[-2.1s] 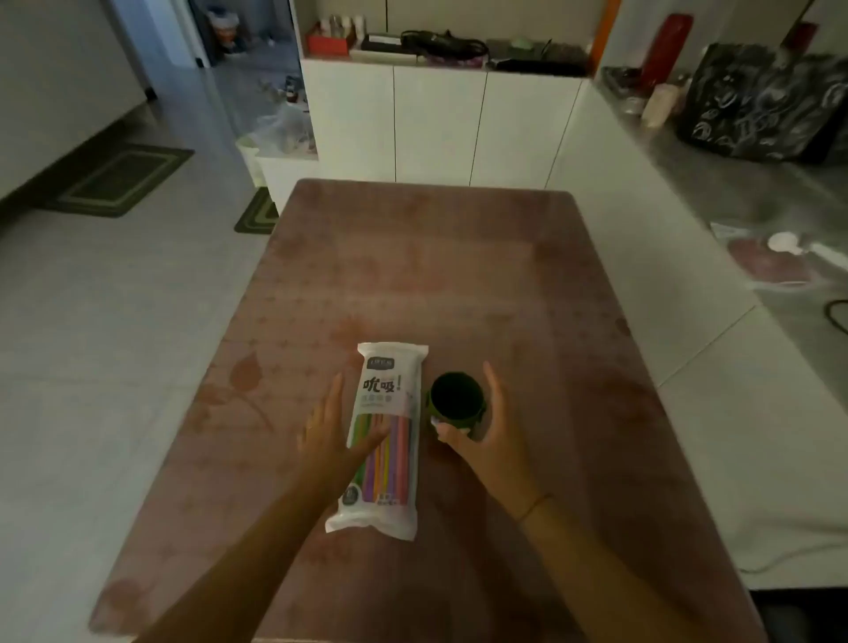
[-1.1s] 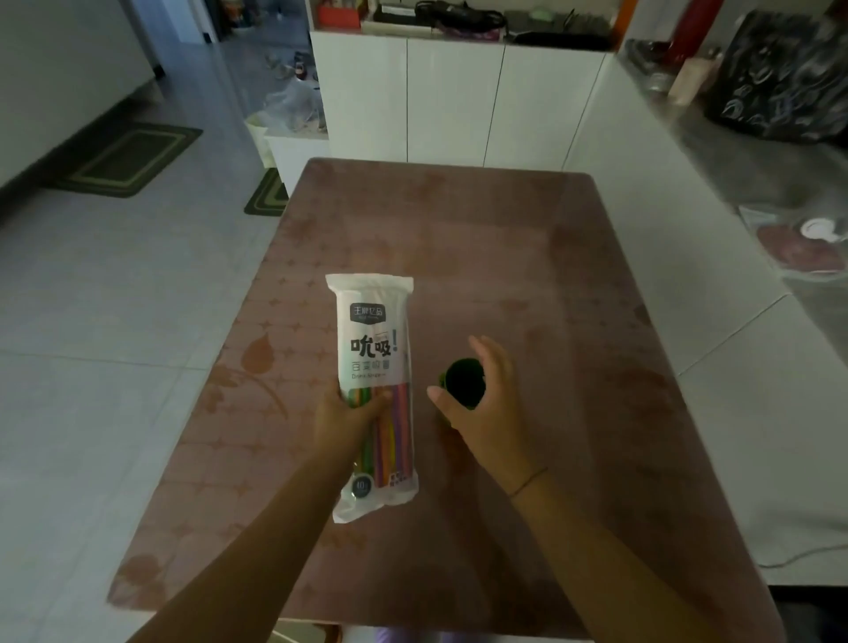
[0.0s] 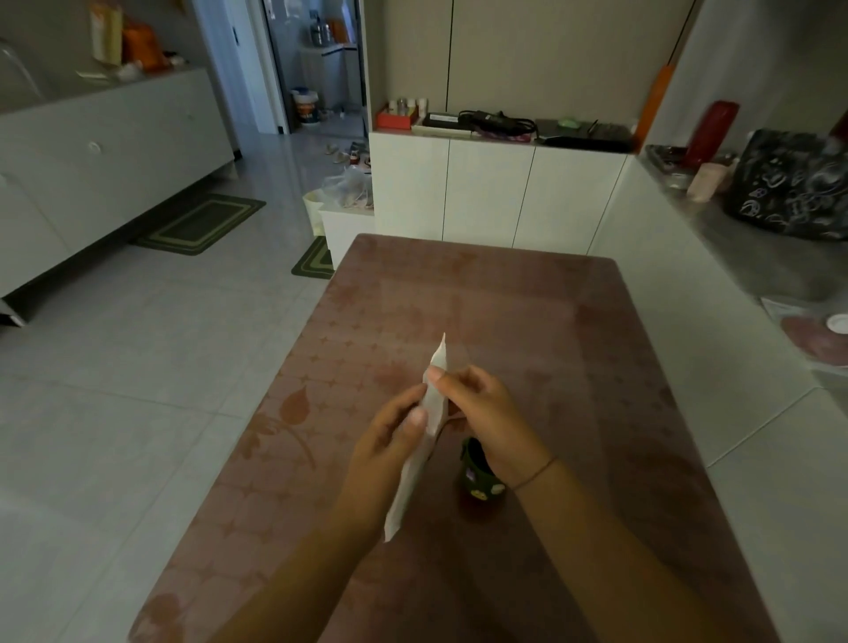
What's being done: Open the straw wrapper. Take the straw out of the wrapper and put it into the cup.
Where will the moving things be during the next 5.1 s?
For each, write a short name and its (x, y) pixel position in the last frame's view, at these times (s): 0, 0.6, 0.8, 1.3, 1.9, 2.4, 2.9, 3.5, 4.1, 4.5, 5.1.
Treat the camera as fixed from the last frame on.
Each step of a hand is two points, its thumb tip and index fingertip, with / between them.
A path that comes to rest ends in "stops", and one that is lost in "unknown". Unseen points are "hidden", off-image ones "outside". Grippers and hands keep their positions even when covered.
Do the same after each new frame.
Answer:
white plastic straw packet: (420, 444) (404, 441) (404, 442) (404, 445) (410, 441) (426, 444) (436, 439) (444, 411) (413, 383) (394, 348) (373, 370)
left hand: (427, 415)/(438, 387) (424, 381)/(416, 390) (420, 384)/(417, 393) (412, 378)/(415, 393) (380, 374)/(391, 393) (402, 377)/(396, 389) (452, 380)/(448, 368) (407, 421)/(434, 471) (410, 371)/(403, 355) (438, 367)/(422, 340) (413, 387)/(402, 365)
right hand: (429, 368)/(429, 383) (416, 385)/(411, 391) (419, 382)/(412, 388) (418, 391)/(413, 397) (453, 383)/(445, 387) (473, 382)/(454, 376) (472, 382)/(457, 377) (490, 376)/(479, 369) (526, 382)/(501, 381) (529, 382)/(490, 371) (489, 400)/(488, 393)

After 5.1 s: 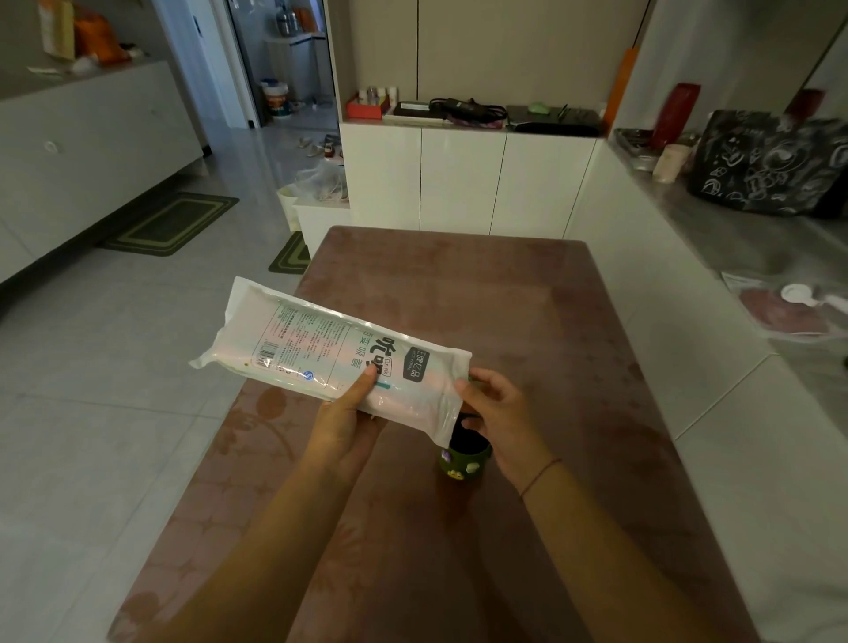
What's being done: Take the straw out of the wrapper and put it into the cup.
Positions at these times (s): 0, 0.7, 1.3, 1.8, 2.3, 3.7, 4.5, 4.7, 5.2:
white plastic straw packet: (339, 357) (350, 377) (341, 389) (363, 382) (340, 385) (328, 391) (339, 377) (335, 351) (337, 337)
bunch of orange, pink and yellow straws: hidden (469, 381) (483, 373) (487, 363) (495, 352) (535, 390) (541, 404) stops
left hand: (380, 371)/(370, 350) (376, 369)/(369, 353) (371, 379)/(359, 369) (385, 372)/(375, 361) (369, 376)/(358, 368) (356, 383)/(343, 372) (376, 376)/(363, 352) (387, 374)/(371, 345) (391, 376)/(378, 348)
right hand: (456, 380)/(456, 374) (474, 375)/(471, 371) (482, 369)/(481, 368) (465, 365)/(464, 368) (495, 351)/(486, 347) (534, 380)/(532, 402) (492, 377)/(471, 380) (491, 365)/(456, 363) (463, 375)/(430, 378)

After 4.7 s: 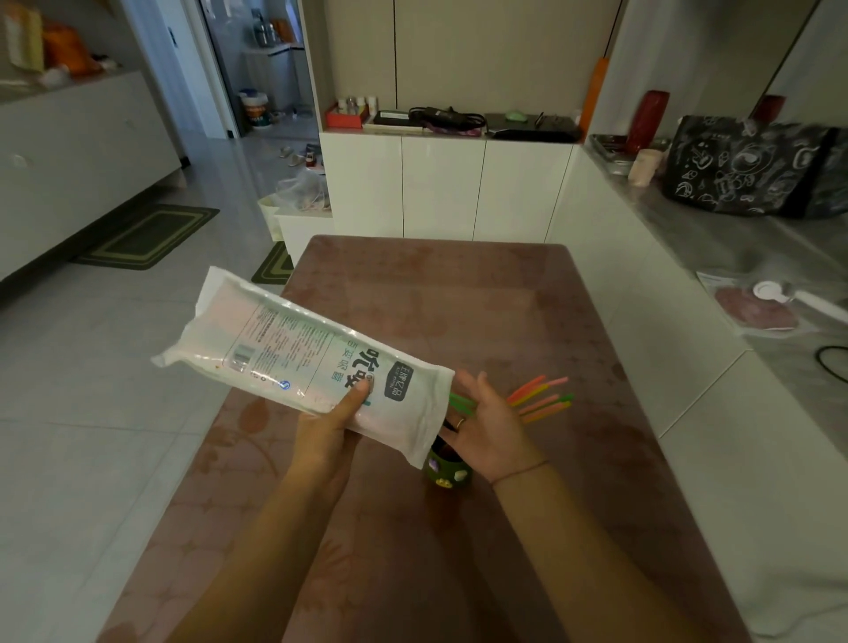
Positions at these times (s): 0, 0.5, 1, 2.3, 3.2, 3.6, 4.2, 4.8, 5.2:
white plastic straw packet: (315, 363) (317, 349) (316, 401) (315, 406) (285, 407) (297, 409) (314, 403) (310, 361) (306, 346)
bunch of mostly green straws: (460, 403) (453, 418) (437, 406) (473, 387) (534, 384) (486, 397) (485, 408) (505, 384) (505, 384)
bunch of blue, orange and green straws: hidden hidden hidden hidden hidden hidden hidden (453, 398) (451, 420)
left hand: (370, 385)/(353, 355) (373, 387)/(360, 358) (348, 401)/(336, 378) (341, 401)/(329, 379) (310, 401)/(297, 386) (323, 404)/(310, 386) (339, 398)/(329, 380) (356, 372)/(338, 347) (366, 381)/(348, 353)
right hand: (474, 371)/(440, 371) (447, 382)/(415, 386) (435, 389)/(434, 377) (442, 380)/(436, 368) (531, 366)/(533, 377) (470, 395)/(483, 406) (507, 379)/(509, 378) (458, 377)/(442, 380) (445, 386)/(425, 389)

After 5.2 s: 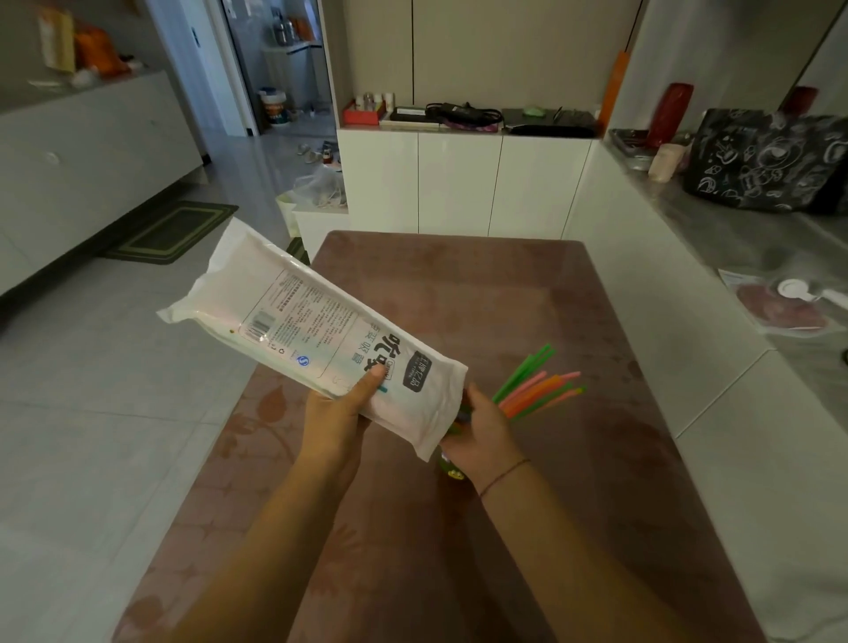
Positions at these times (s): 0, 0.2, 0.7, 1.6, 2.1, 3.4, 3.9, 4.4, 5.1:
white plastic straw packet: (325, 335) (307, 357) (311, 390) (333, 406) (341, 404) (328, 404) (336, 393) (325, 345) (323, 364)
bunch of blue, orange and green straws: (464, 411) (453, 400) (451, 377) (468, 366) (478, 365) (504, 402) (503, 403) (527, 377) (527, 377)
bunch of orange and blue straws: hidden hidden hidden hidden hidden hidden hidden (470, 390) (448, 395)
left hand: (381, 371)/(365, 343) (354, 372)/(338, 349) (338, 387)/(326, 368) (346, 393)/(343, 385) (355, 396)/(347, 389) (346, 393)/(337, 388) (361, 384)/(350, 375) (373, 362)/(357, 336) (360, 370)/(343, 349)
right hand: (458, 378)/(439, 381) (456, 377)/(441, 383) (478, 362)/(474, 360) (499, 345)/(499, 345) (476, 357)/(468, 350) (501, 387)/(514, 393) (518, 365)/(532, 352) (491, 364)/(461, 365) (451, 384)/(445, 379)

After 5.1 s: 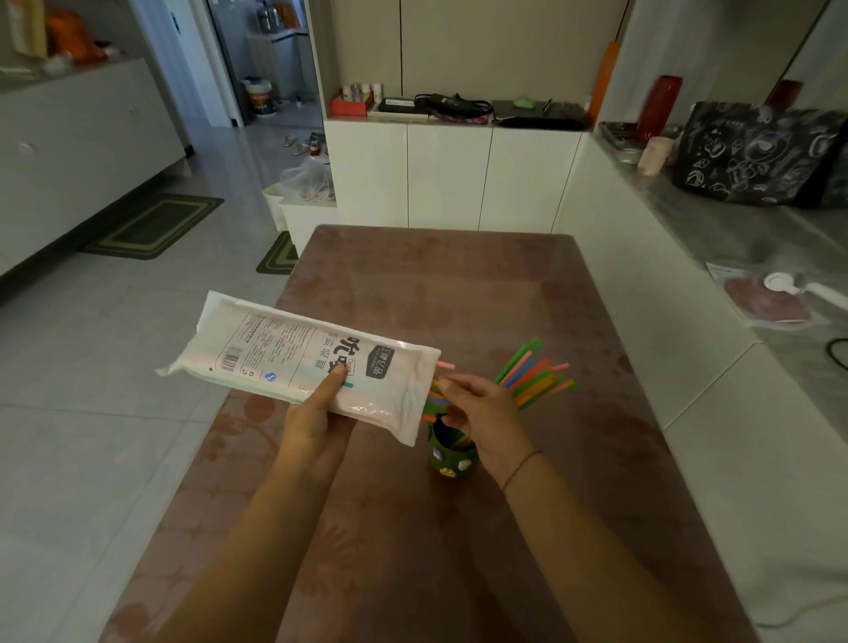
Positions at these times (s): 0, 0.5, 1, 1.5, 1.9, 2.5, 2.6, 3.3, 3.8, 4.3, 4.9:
white plastic straw packet: (310, 363) (310, 379) (307, 389) (329, 390) (297, 387) (288, 393) (291, 393) (301, 393) (316, 384) (313, 361) (303, 359)
bunch of orange and blue straws: (439, 394) (433, 391) (437, 380) (466, 373) (476, 355) (524, 354) (523, 361) (489, 385) (504, 384) stops
left hand: (349, 369)/(331, 348) (346, 376)/(330, 357) (336, 379)/(322, 367) (357, 383)/(342, 371) (325, 376)/(311, 368) (318, 383)/(305, 373) (321, 383)/(308, 374) (329, 383)/(314, 374) (345, 375)/(332, 360) (337, 353)/(327, 337) (330, 350)/(316, 336)
right hand: (442, 382)/(436, 377) (444, 369)/(441, 373) (466, 367)/(463, 364) (461, 359)/(455, 353) (517, 338)/(511, 339) (565, 331)/(561, 334) (556, 338)/(554, 340) (531, 345)/(532, 341) (527, 337)/(530, 325) (405, 393)/(405, 407) (431, 359)/(424, 357)

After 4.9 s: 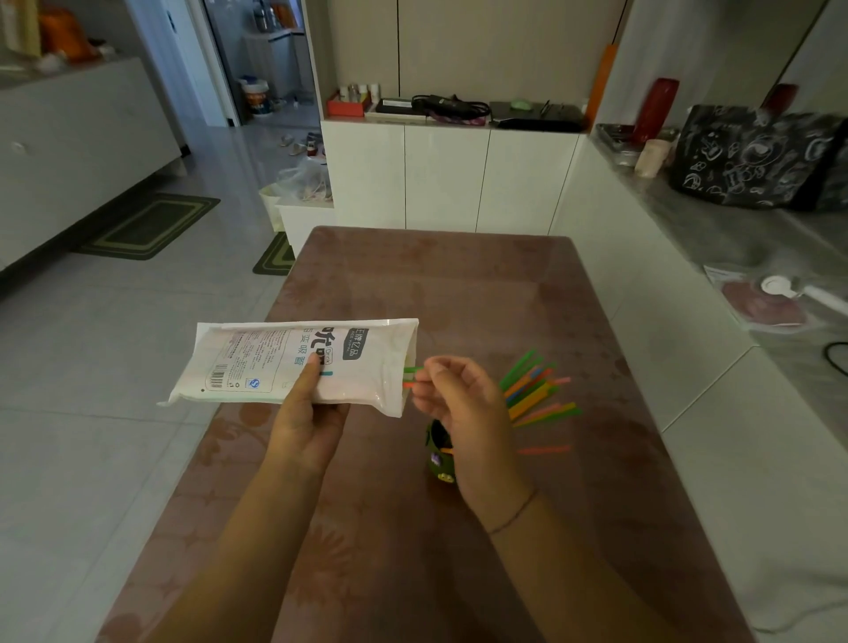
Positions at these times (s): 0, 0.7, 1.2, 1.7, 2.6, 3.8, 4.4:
white plastic straw packet: (299, 365) (291, 336) (303, 362) (308, 387) (303, 383) (323, 388) (300, 390)
bunch of pink, green and orange straws: (412, 377) (456, 387) (464, 382) (444, 380) (435, 373) (481, 366) (505, 350)
left hand: (327, 355)/(313, 342) (353, 353)/(333, 326) (344, 365)/(333, 345) (345, 382)/(327, 363) (330, 374)/(318, 357) (357, 384)/(341, 366) (336, 385)/(320, 371)
right hand: (430, 366)/(422, 364) (475, 361)/(436, 361) (488, 358)/(458, 354) (479, 339)/(461, 341) (469, 365)/(466, 357) (460, 359)/(455, 357) (508, 334)/(501, 350)

